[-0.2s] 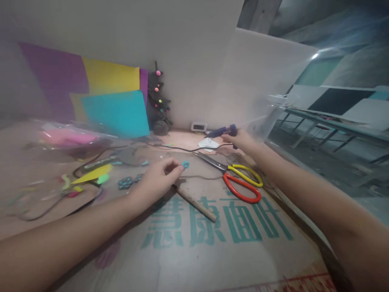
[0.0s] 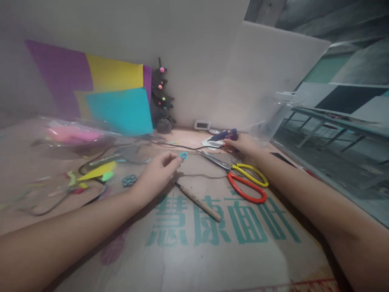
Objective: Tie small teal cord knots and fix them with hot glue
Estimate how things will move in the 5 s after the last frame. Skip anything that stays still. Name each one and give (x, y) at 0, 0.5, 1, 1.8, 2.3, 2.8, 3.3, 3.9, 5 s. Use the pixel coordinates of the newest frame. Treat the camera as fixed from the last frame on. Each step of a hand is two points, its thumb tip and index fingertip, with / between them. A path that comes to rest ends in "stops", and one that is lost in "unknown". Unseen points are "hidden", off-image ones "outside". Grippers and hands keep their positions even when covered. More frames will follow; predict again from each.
small teal cord knot: (184, 156) (189, 161) (190, 163) (192, 165) stops
wooden-handled craft knife: (199, 203) (199, 203) (205, 193) (216, 174) (216, 175) (217, 175) (216, 171) stops
left hand: (182, 158)/(179, 165) (188, 164)/(185, 170) (188, 165)/(184, 172) (190, 167)/(186, 174) stops
right hand: (224, 140)/(227, 143) (208, 191)/(211, 175) (217, 195)/(208, 192) (222, 178)/(211, 170) (221, 178)/(211, 170) (221, 179)/(211, 170) (223, 176)/(211, 167) stops

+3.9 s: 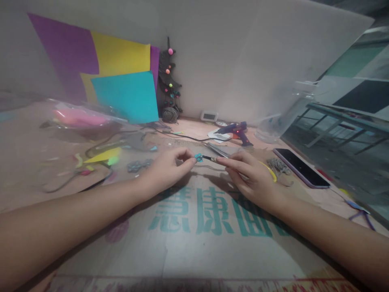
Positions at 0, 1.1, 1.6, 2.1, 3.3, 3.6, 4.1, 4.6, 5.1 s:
small teal cord knot: (198, 157) (198, 156) (198, 157) (198, 156) (197, 155) (203, 162) (208, 169) (207, 175) (206, 179)
wooden-handled craft knife: (224, 162) (223, 162) (224, 163) (225, 165) (227, 159) (238, 154) (224, 161) (219, 166) (216, 169)
left hand: (196, 159)/(192, 167) (196, 159)/(192, 167) (195, 159)/(192, 166) (196, 158)/(191, 165) (196, 157)/(191, 165) (199, 164)/(196, 169) (203, 172)/(200, 177) (205, 171)/(204, 176) (206, 174)/(202, 179)
right hand: (230, 170)/(216, 160) (232, 170)/(216, 160) (233, 170)/(219, 160) (232, 171)/(219, 162) (236, 165)/(223, 155) (228, 161)/(222, 157) (214, 168)/(211, 171) (211, 172)/(218, 180) (211, 176)/(219, 182)

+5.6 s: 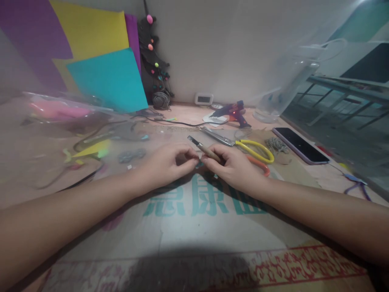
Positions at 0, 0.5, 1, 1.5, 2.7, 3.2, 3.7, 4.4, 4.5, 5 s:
small teal cord knot: (199, 164) (199, 161) (200, 157) (202, 155) (189, 140) (190, 141) (190, 141) stops
wooden-handled craft knife: (210, 153) (211, 151) (212, 147) (213, 143) (204, 174) stops
red and yellow handled scissors: (240, 147) (240, 147) (240, 147) (240, 147) (236, 149) (240, 145) (254, 124) (229, 147) stops
left hand: (198, 161)/(199, 163) (199, 155)/(200, 162) (193, 145)/(191, 153) (193, 145)/(191, 151) (189, 141)/(184, 150) (190, 141)/(184, 151) (189, 142)/(185, 152) (183, 150)/(188, 147) (184, 150)/(188, 150) (186, 148)/(189, 150)
right hand: (204, 159)/(212, 166) (204, 157)/(215, 165) (202, 154)/(211, 160) (204, 149)/(211, 156) (242, 156)/(238, 145) (240, 146)/(239, 142) (238, 144)/(240, 116) (223, 157)/(225, 141) stops

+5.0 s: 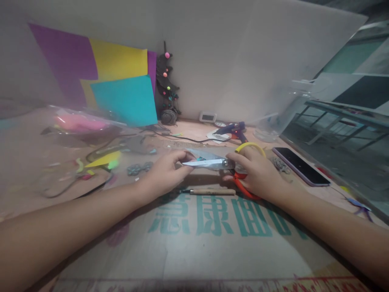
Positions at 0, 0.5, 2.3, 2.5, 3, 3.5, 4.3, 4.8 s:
small teal cord knot: (199, 159) (199, 159) hidden (199, 161) (197, 155) (194, 152) (198, 157) (184, 142)
red and yellow handled scissors: (232, 165) (230, 165) (233, 167) (239, 162) (237, 162) (237, 160) (232, 164) (235, 156)
left hand: (192, 165)/(195, 166) (193, 165)/(195, 167) (196, 162)/(197, 166) (197, 158)/(192, 168) (194, 154)/(189, 163) (193, 153)/(188, 162) (187, 163)/(192, 162) (181, 143)/(181, 153)
right hand: (225, 176)/(228, 160) (225, 177)/(226, 161) (225, 178)/(226, 162) (227, 174)/(229, 154) (226, 175)/(228, 156) (228, 171)/(229, 153) (226, 174)/(228, 157) (232, 168)/(228, 149)

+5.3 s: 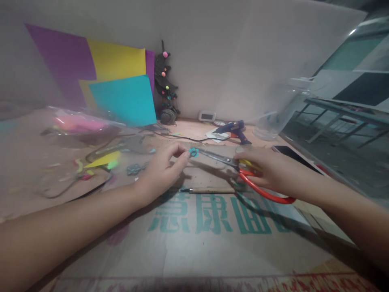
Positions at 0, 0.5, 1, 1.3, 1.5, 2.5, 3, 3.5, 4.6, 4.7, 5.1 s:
small teal cord knot: (193, 152) (197, 157) (199, 160) (198, 159) (199, 159) (203, 169) (205, 174) stops
red and yellow handled scissors: (239, 166) (236, 193) stops
left hand: (189, 153)/(187, 160) (193, 157)/(189, 165) (194, 159)/(192, 167) (193, 158)/(191, 167) (194, 159)/(192, 167) (196, 157)/(198, 163) (202, 175)/(204, 173) (201, 176)/(203, 176) (204, 180)/(205, 176) (203, 180)/(204, 177) (203, 175)/(200, 179)
right hand: (242, 174)/(233, 163) (242, 203)/(229, 191) (227, 172)/(224, 173) (200, 166)/(196, 162) (201, 169)/(198, 166) (206, 160)/(210, 168) stops

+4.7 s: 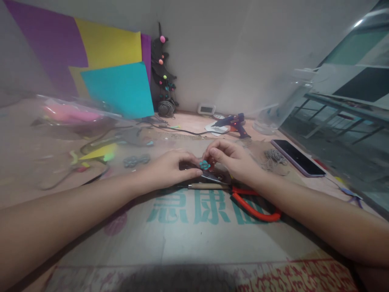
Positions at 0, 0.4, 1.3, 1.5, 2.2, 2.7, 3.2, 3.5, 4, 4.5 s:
small teal cord knot: (205, 165) (203, 166) (191, 146) (192, 146) (196, 152) (198, 157) (198, 157) (198, 157) (200, 161) (200, 162)
left hand: (202, 173)/(203, 170) (202, 167)/(199, 172) (191, 148)/(185, 155) (192, 149)/(186, 155) (194, 155)/(189, 159) (195, 160)/(191, 163) (194, 160)/(192, 164) (195, 161)/(193, 164) (195, 164)/(194, 167) (196, 165)/(195, 170)
right hand: (207, 149)/(209, 158) (207, 150)/(209, 158) (211, 147)/(216, 153) (206, 157)/(210, 162) (214, 148)/(216, 159) (205, 154)/(202, 158) (206, 154)/(202, 158) (206, 154)/(202, 159) (206, 155)/(204, 160) (205, 157)/(205, 162)

